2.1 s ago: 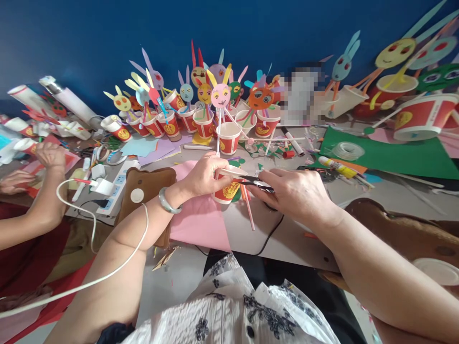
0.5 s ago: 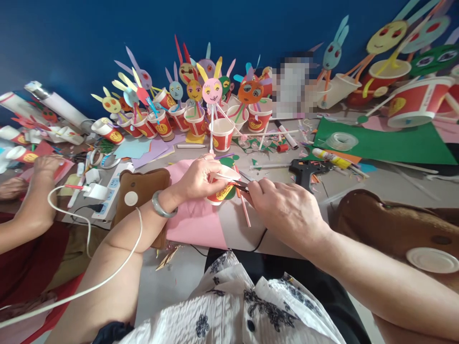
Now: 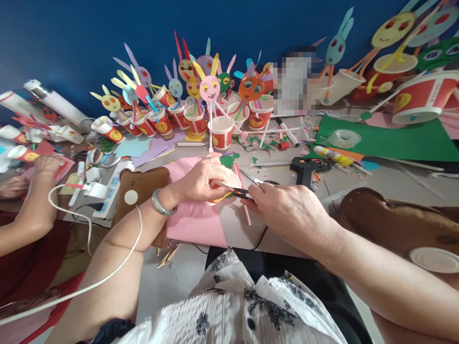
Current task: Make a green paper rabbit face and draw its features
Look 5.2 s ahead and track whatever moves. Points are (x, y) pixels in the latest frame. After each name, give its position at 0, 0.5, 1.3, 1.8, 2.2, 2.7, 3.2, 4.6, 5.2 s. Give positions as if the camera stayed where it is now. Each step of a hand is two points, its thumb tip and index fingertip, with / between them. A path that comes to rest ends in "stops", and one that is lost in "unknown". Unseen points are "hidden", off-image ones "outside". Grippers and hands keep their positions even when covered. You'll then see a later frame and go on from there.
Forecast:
red paper cup with gold emblem: (225, 186) (228, 187) (227, 183) (237, 164) (236, 168) (236, 170) (221, 185) (225, 181) (228, 181)
small black thread snips: (242, 193) (241, 196) (243, 187) (257, 174) (258, 173) (257, 174) (249, 187) (249, 185) (246, 188)
left hand: (236, 188)/(220, 192) (234, 192)/(222, 196) (231, 182)/(215, 185) (229, 163)/(228, 166) (229, 167)/(230, 164) (230, 171)/(236, 168) (230, 180)/(225, 182) (238, 181)/(220, 183) (238, 185)/(221, 188)
right hand: (253, 197)/(259, 201) (258, 200)/(261, 205) (246, 189)/(262, 195) (246, 177)/(267, 182) (248, 174)/(267, 180) (247, 178)/(266, 180) (244, 191)/(257, 190) (244, 187)/(260, 186) (248, 193)/(264, 195)

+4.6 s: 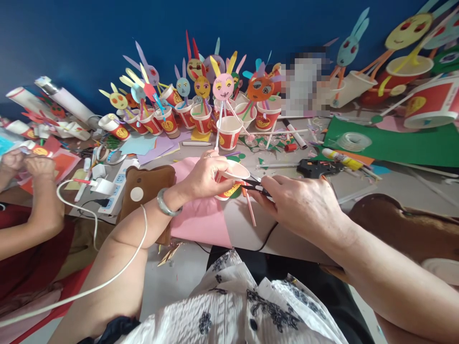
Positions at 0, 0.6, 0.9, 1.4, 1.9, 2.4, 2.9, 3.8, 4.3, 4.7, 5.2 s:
red paper cup with gold emblem: (232, 182) (235, 181) (237, 180) (238, 182) (236, 181) (232, 185) (234, 182) (237, 189) (238, 193) stops
small black thread snips: (255, 186) (252, 189) (251, 189) (251, 192) (248, 193) (253, 186) (264, 179) (260, 181) (260, 186) (261, 184) (261, 182)
left hand: (246, 182)/(226, 183) (245, 185)/(228, 189) (245, 187)/(232, 191) (248, 190)/(234, 192) (246, 188)/(237, 192) (237, 176)/(232, 178) (235, 165)/(233, 171) (241, 175)/(234, 178) (247, 181)/(237, 184) (243, 179)/(235, 181) (241, 175)/(235, 178)
right hand: (251, 188)/(266, 188) (254, 194)/(271, 196) (256, 193)/(270, 196) (260, 193)/(271, 202) (266, 197)/(267, 204) (263, 186)/(272, 197) (255, 181)/(273, 188) (255, 183)/(269, 188) (256, 188)/(272, 194) (253, 186)/(276, 196) (254, 183)/(276, 194)

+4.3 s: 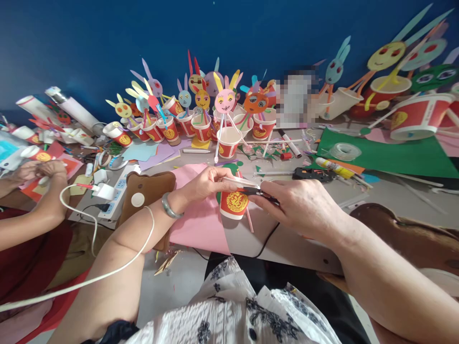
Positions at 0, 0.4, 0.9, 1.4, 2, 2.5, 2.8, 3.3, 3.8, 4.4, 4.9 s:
red paper cup with gold emblem: (235, 199) (235, 198) (236, 199) (236, 197) (235, 191) (239, 194) (251, 181) (249, 170) stops
small black thread snips: (256, 192) (257, 190) (258, 188) (258, 187) (265, 177) (266, 177) (276, 176) (260, 184) (253, 190) (267, 179) (257, 180)
left hand: (243, 188)/(235, 190) (240, 185)/(233, 187) (238, 182)/(233, 184) (236, 181)/(232, 184) (235, 176)/(230, 179) (239, 184)/(230, 186) (243, 181)/(236, 183) (240, 174)/(232, 180) (240, 177)/(236, 171) (237, 169)/(230, 174) (239, 184)/(233, 187)
right hand: (252, 194)/(269, 201) (250, 192)/(271, 202) (250, 189)/(272, 201) (250, 187)/(275, 200) (263, 172)/(279, 193) (248, 182)/(254, 178) (253, 177)/(264, 168) (248, 185)/(253, 184) (243, 190)/(252, 186) (256, 178)/(265, 183) (247, 181)/(257, 178)

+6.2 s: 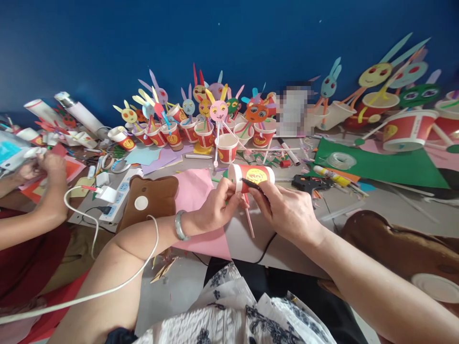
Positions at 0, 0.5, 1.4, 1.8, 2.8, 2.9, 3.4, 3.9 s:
red paper cup with gold emblem: (251, 178) (245, 178) (244, 182) (246, 183) (248, 186) (248, 187) (248, 194) (241, 201)
small black thread snips: (257, 189) (296, 167) (265, 182) (301, 196) (264, 182) (264, 182) (263, 183) (264, 187)
left hand: (242, 194)/(238, 194) (233, 177)/(230, 181) (238, 184)/(233, 186) (239, 178)/(233, 183) (242, 186)/(236, 189) (241, 184)/(235, 189) (239, 182)/(232, 187) (235, 181)/(228, 186)
right hand: (253, 189)/(261, 197) (291, 158)/(294, 181) (262, 180)/(267, 185) (292, 188)/(271, 196) (258, 184)/(265, 190) (259, 184)/(266, 191) (261, 186)/(269, 195) (262, 189)/(273, 196)

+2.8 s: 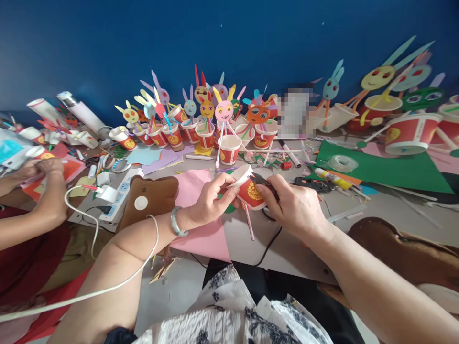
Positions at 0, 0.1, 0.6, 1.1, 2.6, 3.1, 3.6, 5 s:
red paper cup with gold emblem: (249, 188) (249, 189) (248, 196) (241, 202) (241, 205) (243, 182) (245, 181) (233, 176)
small black thread snips: (265, 183) (265, 183) (264, 185) (264, 189) (289, 183) (277, 182) (270, 184) hidden
pink and orange straws: (249, 220) (249, 220) (249, 220) (249, 220) (249, 220) (249, 220) (249, 220) (258, 207)
left hand: (242, 187)/(236, 191) (241, 186)/(235, 190) (239, 183)/(232, 189) (236, 183)/(228, 187) (236, 181)/(227, 186) (230, 166)/(228, 172) (235, 170)/(233, 176) (241, 191)/(224, 154)
right hand: (259, 186)/(266, 192) (259, 186)/(266, 193) (261, 188)/(270, 197) (262, 191)/(274, 198) (286, 173)/(286, 195) (261, 185)/(271, 187) (250, 192)/(267, 190) (252, 197)/(261, 204)

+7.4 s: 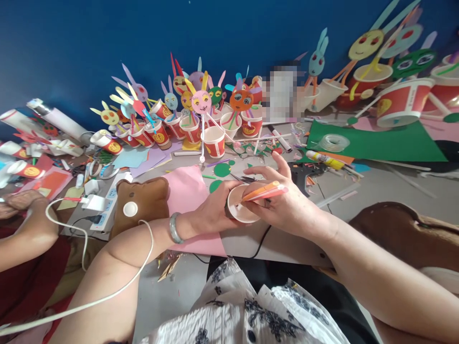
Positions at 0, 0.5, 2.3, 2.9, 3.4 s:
red paper cup with gold emblem: (242, 204) (243, 205) (248, 211) (253, 215) (251, 210)
pink and orange straws: (263, 192) (261, 193) (260, 202) (277, 217) (270, 209)
left hand: (253, 226)/(245, 187) (255, 225)/(250, 188) (259, 226)/(261, 211) (261, 234)/(254, 209) (256, 227)/(249, 201)
right hand: (247, 194)/(247, 206) (247, 196)/(249, 208) (247, 204)/(250, 214) (255, 208)/(245, 221) (254, 203)/(242, 215)

